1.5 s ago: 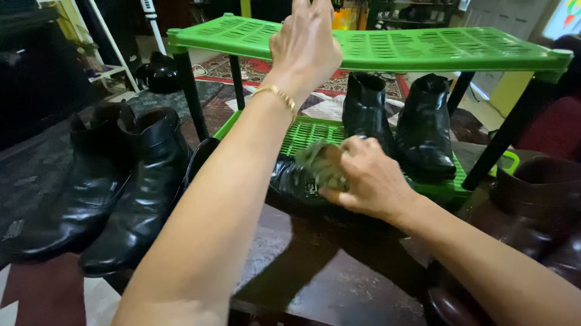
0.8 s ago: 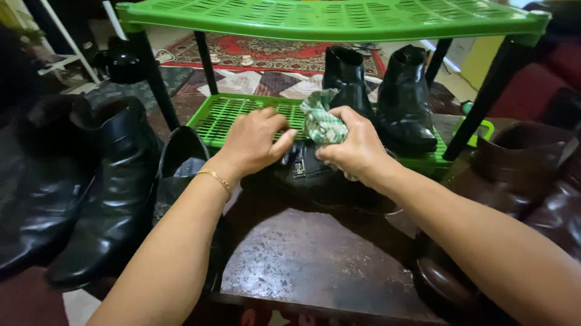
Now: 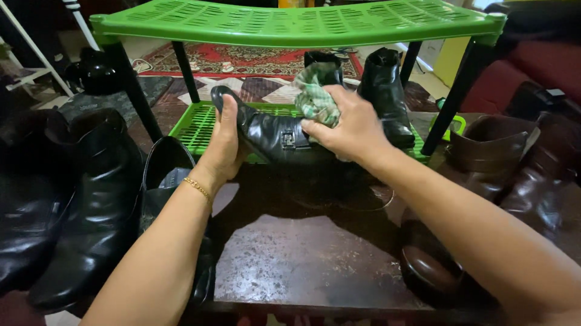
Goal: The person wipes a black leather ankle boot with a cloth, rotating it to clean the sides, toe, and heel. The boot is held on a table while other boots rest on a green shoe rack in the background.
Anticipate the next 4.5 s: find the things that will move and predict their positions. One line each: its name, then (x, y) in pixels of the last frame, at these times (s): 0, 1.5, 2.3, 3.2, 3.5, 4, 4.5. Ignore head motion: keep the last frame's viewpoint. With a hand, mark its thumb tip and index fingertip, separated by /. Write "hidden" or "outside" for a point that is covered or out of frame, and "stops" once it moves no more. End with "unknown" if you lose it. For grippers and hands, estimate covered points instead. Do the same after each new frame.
black leather shoe with buckle: (289, 143) (257, 140) (262, 138) (275, 141) (272, 141) (254, 134) (259, 139)
green and white checked cloth: (316, 98) (288, 145) (296, 152) (307, 152) (307, 134) (287, 145) (293, 135)
left hand: (226, 99)/(235, 94) (219, 97)/(250, 102) (217, 92)/(248, 104) (219, 91)/(229, 110) (219, 89)/(229, 107) (209, 101)/(245, 111) (211, 103)/(241, 101)
right hand: (300, 126)/(313, 94) (300, 162)/(291, 147) (300, 162)/(294, 160) (323, 164)/(303, 155) (313, 151)/(311, 128) (298, 152)/(279, 144) (304, 143)/(291, 125)

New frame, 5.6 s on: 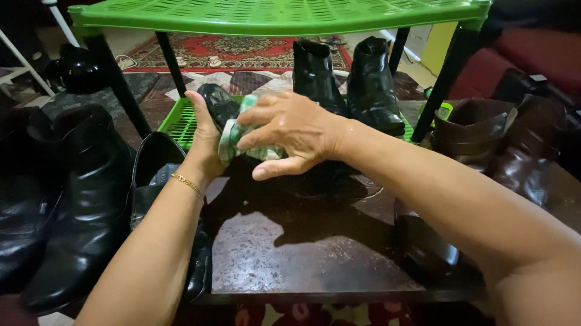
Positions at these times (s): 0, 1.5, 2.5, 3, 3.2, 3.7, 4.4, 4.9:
black leather shoe with buckle: (222, 109) (275, 150) (289, 155) (281, 151) (283, 152) (276, 137) stops
green and white checked cloth: (240, 136) (262, 126) (274, 128) (327, 122) (333, 122) (341, 113) (347, 136) (360, 149)
left hand: (184, 90)/(241, 96) (180, 96)/(234, 81) (194, 87)/(250, 103) (194, 99)/(232, 103) (194, 98)/(233, 105) (174, 101)/(213, 92) (190, 101)/(216, 93) (183, 99)/(210, 95)
right hand: (253, 178)/(239, 147) (249, 108)/(248, 105) (254, 118)/(265, 109) (290, 113)/(309, 120) (297, 110)/(313, 119) (315, 89)/(327, 104) (320, 103)/(329, 108) (341, 135)/(337, 130)

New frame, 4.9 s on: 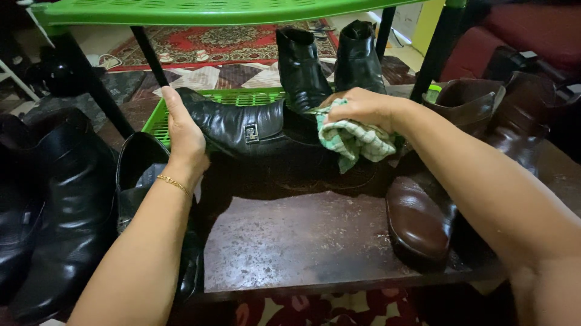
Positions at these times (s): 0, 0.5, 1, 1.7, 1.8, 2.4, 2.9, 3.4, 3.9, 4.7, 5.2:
black leather shoe with buckle: (265, 133) (265, 130) (255, 130) (265, 133) (264, 133) (263, 131) (261, 132) (261, 132) (255, 132) (266, 157) (199, 99)
green and white checked cloth: (350, 138) (318, 107) (286, 121) (318, 139) (312, 135) (325, 129) (353, 142) (346, 151) (287, 99) (231, 119) (227, 126)
left hand: (164, 93)/(193, 88) (168, 88)/(197, 88) (171, 80)/(199, 97) (171, 82)/(199, 104) (171, 81)/(199, 105) (171, 78)/(202, 102) (162, 84)/(194, 95) (165, 88)/(194, 95) (163, 90)/(197, 86) (160, 83)/(208, 88) (159, 88)/(210, 95)
right hand: (330, 124)/(326, 119) (317, 91)/(317, 66) (291, 146)/(283, 111) (305, 136)/(308, 121) (309, 142)/(307, 120) (346, 133)/(321, 118) (330, 137)/(339, 133) (318, 162)/(329, 144) (292, 113)/(280, 73) (235, 136)/(231, 113) (246, 157)/(225, 129)

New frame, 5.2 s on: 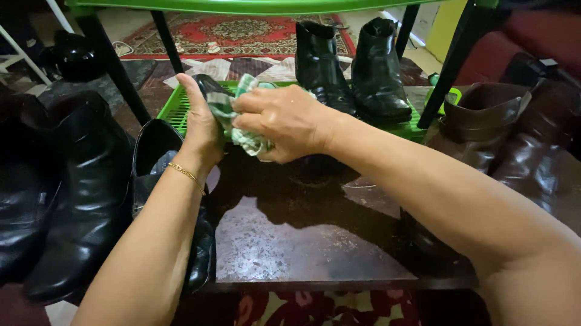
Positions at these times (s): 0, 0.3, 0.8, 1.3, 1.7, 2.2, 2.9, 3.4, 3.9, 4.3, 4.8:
black leather shoe with buckle: (214, 92) (252, 142) (291, 159) (244, 115) (287, 130) (284, 135) (284, 134) (261, 126) (259, 129) (261, 131) (301, 154)
green and white checked cloth: (242, 120) (234, 93) (232, 109) (277, 116) (321, 86) (315, 113) (322, 132) (283, 137) (283, 133) (293, 140) (307, 128)
left hand: (176, 80)/(225, 89) (176, 86)/(235, 76) (187, 82)/(229, 85) (192, 80)/(212, 90) (195, 87)/(225, 106) (207, 83)/(244, 91) (246, 109)/(250, 92) (239, 107)/(241, 104) (250, 113)/(247, 105) (256, 117)/(250, 109) (265, 131)/(250, 104)
right hand: (259, 151)/(240, 122) (230, 94)/(224, 76) (236, 133)/(224, 100) (275, 149)/(281, 122) (316, 47)/(319, 49) (311, 146)/(290, 79) (328, 152)/(293, 100) (295, 171)/(288, 139) (291, 151)/(282, 128) (287, 149)/(287, 128) (280, 96)/(286, 110)

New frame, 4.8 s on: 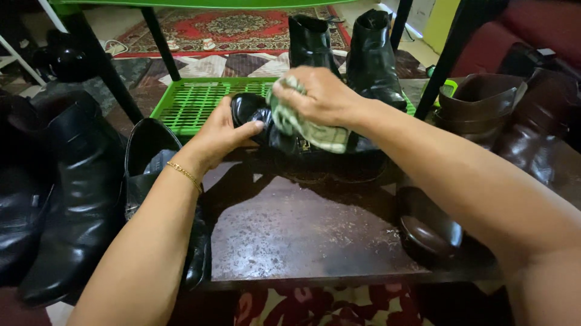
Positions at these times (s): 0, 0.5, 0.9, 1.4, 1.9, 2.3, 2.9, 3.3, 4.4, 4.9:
black leather shoe with buckle: (300, 149) (309, 155) (306, 152) (308, 137) (309, 135) (306, 131) (308, 132) (301, 132) (312, 121) (304, 125)
green and white checked cloth: (304, 122) (257, 126) (290, 126) (345, 110) (373, 123) (373, 142) (372, 135) (344, 136) (381, 109) (317, 66)
left hand: (262, 126)/(247, 99) (265, 127)/(251, 99) (261, 125)/(249, 90) (262, 122)/(250, 96) (261, 122)/(249, 97) (261, 122)/(244, 95) (261, 123)/(247, 92) (258, 123)/(243, 96) (242, 96)/(249, 95) (234, 93)/(239, 95)
right hand: (276, 90)/(282, 104) (274, 129)/(237, 119) (272, 105)/(272, 104) (321, 91)/(338, 95) (353, 104)/(364, 115) (364, 127)/(345, 111) (369, 129)/(378, 99) (331, 180)/(344, 132) (364, 133)/(370, 117) (298, 65)/(301, 45)

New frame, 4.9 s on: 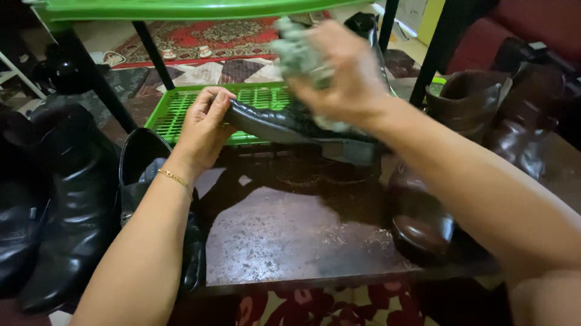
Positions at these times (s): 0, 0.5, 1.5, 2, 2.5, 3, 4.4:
black leather shoe with buckle: (295, 127) (314, 174) (282, 130) (306, 131) (302, 135) (287, 130) (323, 117)
green and white checked cloth: (304, 68) (254, 126) (315, 110) (369, 131) (361, 143) (354, 139) (367, 118)
left hand: (224, 97)/(229, 98) (225, 98)/(230, 102) (230, 103)/(232, 105) (226, 102)/(228, 103) (230, 102)/(235, 99) (228, 94)/(221, 74) (273, 130)/(282, 125)
right hand: (285, 67)/(287, 48) (278, 167)/(262, 137) (320, 131)/(307, 110) (349, 104)/(353, 96) (317, 116)/(345, 124) (312, 120)/(323, 112) (360, 125)/(367, 112)

